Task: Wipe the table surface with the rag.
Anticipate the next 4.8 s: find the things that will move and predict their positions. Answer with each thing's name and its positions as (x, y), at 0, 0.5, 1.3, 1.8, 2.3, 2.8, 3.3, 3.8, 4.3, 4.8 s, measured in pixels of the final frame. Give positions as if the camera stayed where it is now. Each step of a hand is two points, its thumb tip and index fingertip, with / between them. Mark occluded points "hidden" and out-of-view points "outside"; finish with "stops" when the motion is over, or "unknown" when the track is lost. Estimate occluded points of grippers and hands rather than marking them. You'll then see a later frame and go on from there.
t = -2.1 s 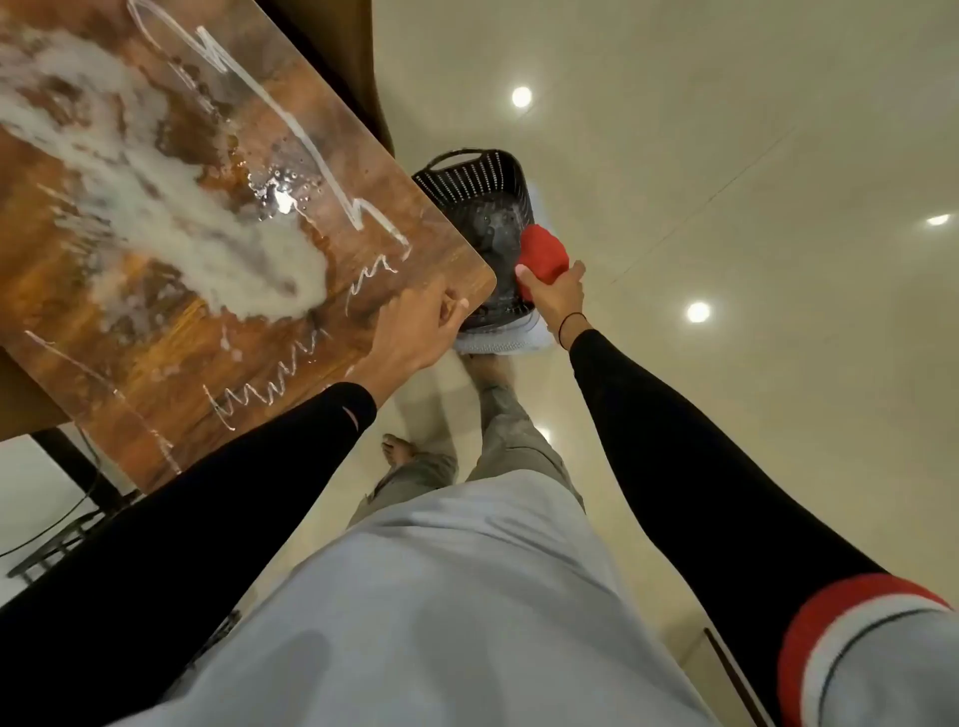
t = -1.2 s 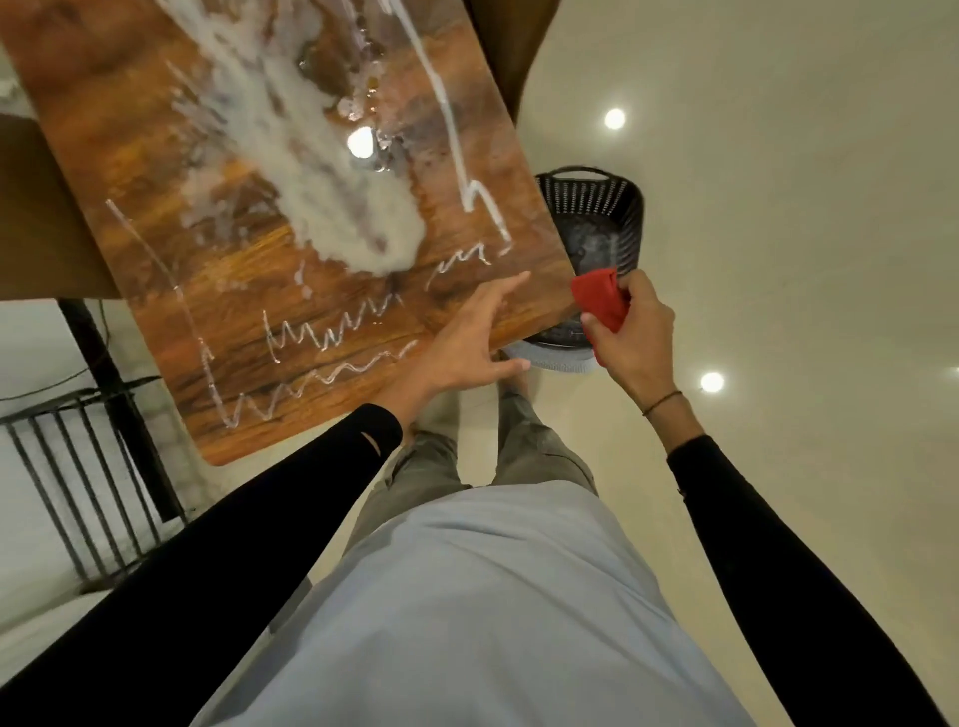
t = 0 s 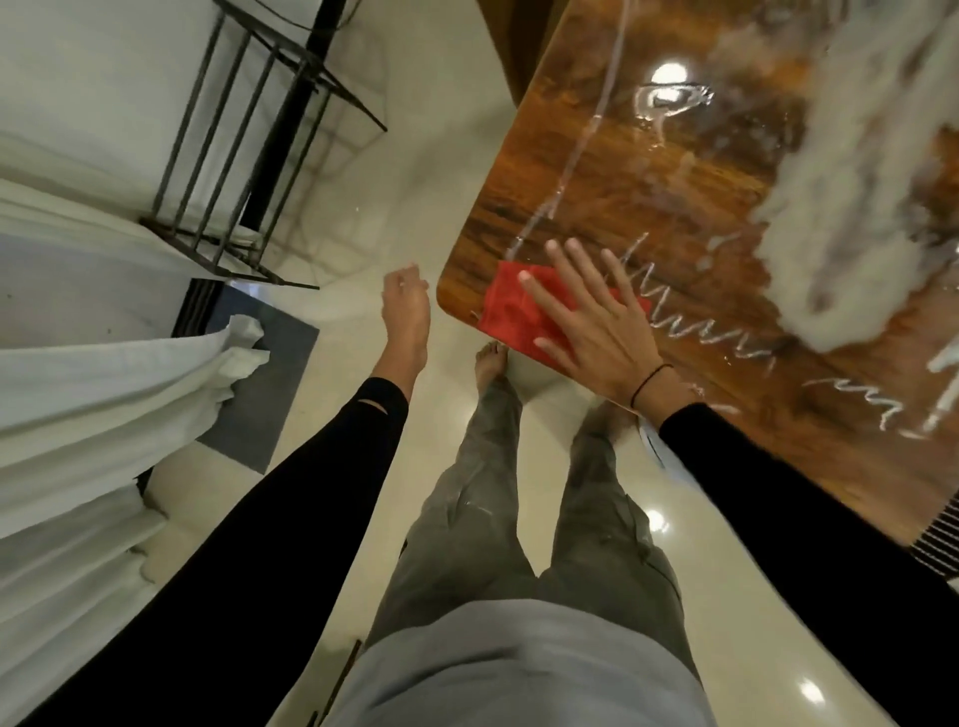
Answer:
red rag: (551, 312) (528, 230) (546, 289) (582, 291) (635, 307) (648, 317) (673, 327) (739, 359) (814, 402) (755, 391)
left hand: (418, 273)/(421, 275) (377, 272)/(442, 289) (442, 222)/(465, 237) (481, 241)/(462, 211) (547, 263)/(534, 217) (559, 267)/(537, 216) (562, 270)/(542, 218) (676, 287)/(680, 238) stops
right hand: (528, 333)/(529, 263) (472, 212)/(469, 158) (496, 310)/(478, 257) (530, 284)/(540, 225) (591, 285)/(617, 233) (602, 294)/(630, 241) (630, 298)/(663, 245) (716, 315)/(767, 276) (810, 361)/(875, 336) (753, 352)/(821, 344)

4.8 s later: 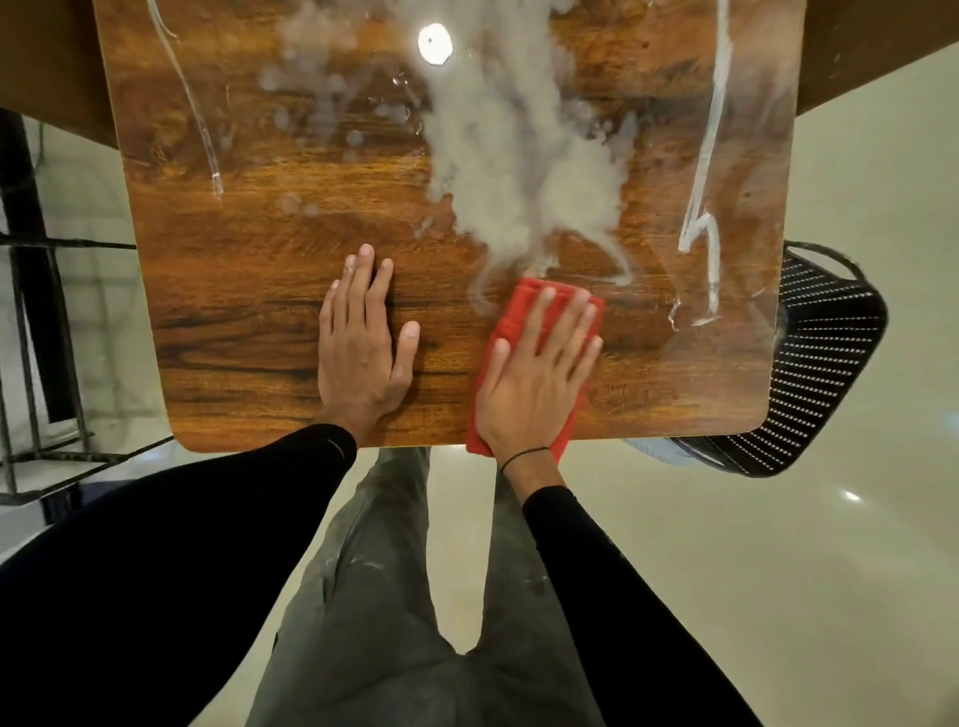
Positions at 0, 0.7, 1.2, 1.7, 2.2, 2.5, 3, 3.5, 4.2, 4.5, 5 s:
red rag: (535, 367) (553, 333) (580, 214) (490, 253) (514, 309) (452, 241) (526, 342) (537, 283) (655, 360) (685, 283) (740, 294)
left hand: (406, 312)/(376, 254) (409, 308)/(374, 255) (408, 310)/(373, 256) (411, 310)/(373, 256) (409, 312)/(371, 258) (404, 309)/(358, 255) (407, 312)/(365, 258) (405, 313)/(366, 258) (550, 291)/(529, 229) (543, 292)/(532, 231) (541, 291)/(530, 231)
right hand: (511, 330)/(566, 288) (526, 297)/(579, 248) (565, 169)/(622, 119) (433, 234)/(448, 157) (462, 290)/(486, 221) (391, 244)/(368, 173) (475, 346)/(464, 281) (477, 287)/(468, 215) (597, 358)/(597, 291) (639, 250)/(672, 183) (701, 261)/(745, 199)

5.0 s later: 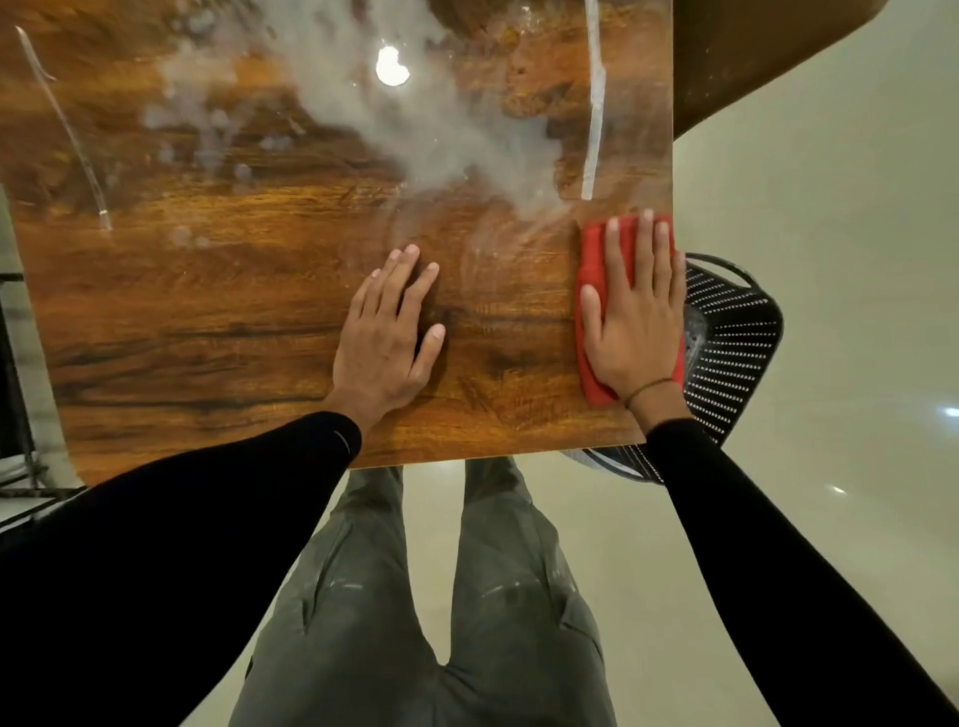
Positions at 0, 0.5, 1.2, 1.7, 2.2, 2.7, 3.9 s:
red rag: (629, 309) (634, 383) (636, 345) (591, 281) (524, 281) (533, 290) (456, 159)
left hand: (436, 314)/(422, 255) (438, 315)/(422, 256) (438, 317)/(419, 256) (436, 317)/(417, 257) (400, 290)/(350, 241) (401, 292)/(350, 242) (388, 286)/(322, 245)
right hand: (590, 278)/(626, 216) (590, 365)/(624, 302) (587, 329)/(611, 257) (544, 270)/(560, 194) (486, 257)/(527, 195) (515, 255)/(573, 213) (407, 141)/(412, 62)

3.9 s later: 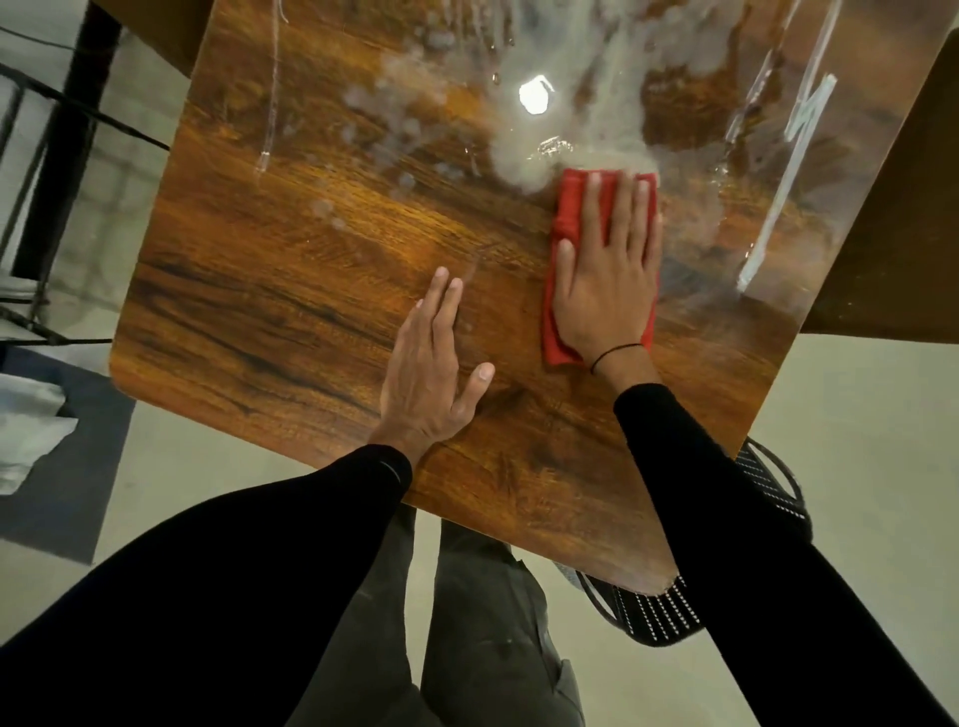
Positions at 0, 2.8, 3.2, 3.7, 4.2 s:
red rag: (602, 267) (849, 654) (907, 624) outside outside
left hand: (488, 349)/(445, 279) (788, 660)/(796, 626) (838, 639)/(897, 600) outside outside/(950, 416)
right hand: (569, 231)/(610, 170) (930, 642)/(841, 560) (947, 577)/(932, 527) outside outside

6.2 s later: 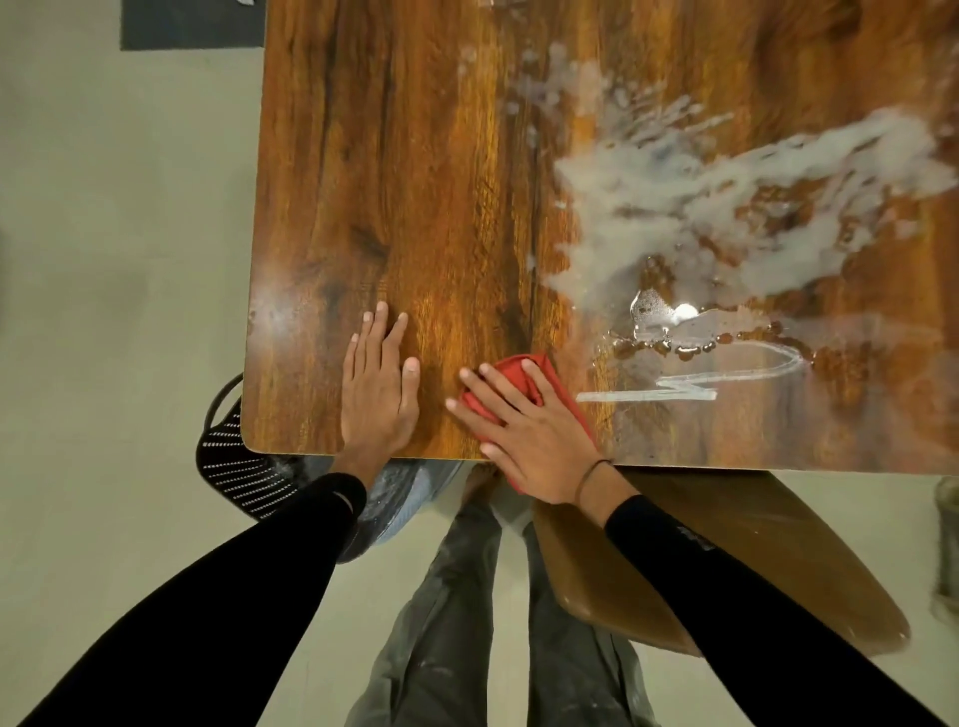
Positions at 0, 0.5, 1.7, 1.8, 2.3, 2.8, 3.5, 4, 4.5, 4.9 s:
red rag: (527, 415) (534, 347) (602, 280) (626, 298) (583, 285) (622, 341) (604, 226) (533, 212) (550, 223) (512, 115)
left hand: (407, 353)/(399, 312) (410, 350)/(399, 317) (457, 323)/(439, 295) (471, 315)/(455, 283) (512, 285)/(492, 254) (509, 291)/(494, 255) (503, 288)/(482, 255) (449, 193)/(429, 180) (438, 170)/(414, 123) (454, 181)/(411, 127)
right hand: (481, 439)/(456, 389) (483, 362)/(467, 307) (561, 265)/(567, 213) (585, 284)/(605, 231) (542, 298)/(519, 249) (574, 341)/(571, 284) (559, 214)/(573, 159) (492, 228)/(461, 185) (502, 218)/(507, 161) (467, 110)/(456, 57)

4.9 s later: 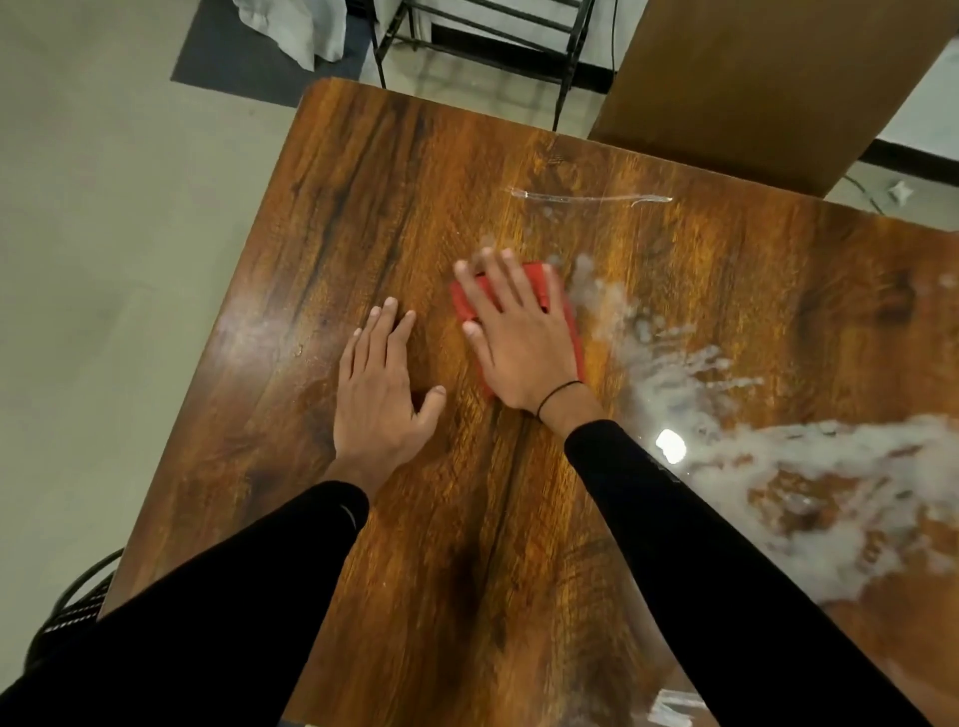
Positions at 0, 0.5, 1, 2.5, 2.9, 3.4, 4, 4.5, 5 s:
red rag: (518, 328) (484, 325) (559, 308) (630, 213) (592, 218) (608, 285) (612, 296) (576, 438) (681, 321)
left hand: (437, 382)/(403, 311) (425, 369)/(395, 307) (439, 339)/(404, 305) (478, 328)/(471, 264) (525, 333)/(498, 267) (531, 340)/(508, 271) (519, 335)/(508, 272) (522, 332)/(512, 275) (524, 335)/(513, 279)
right hand: (469, 313)/(471, 254) (437, 331)/(415, 276) (518, 300)/(551, 239) (604, 198)/(650, 154) (560, 215)/(560, 157) (574, 274)/(599, 217) (571, 286)/(589, 229) (534, 438)/(540, 374) (656, 307)/(700, 264)

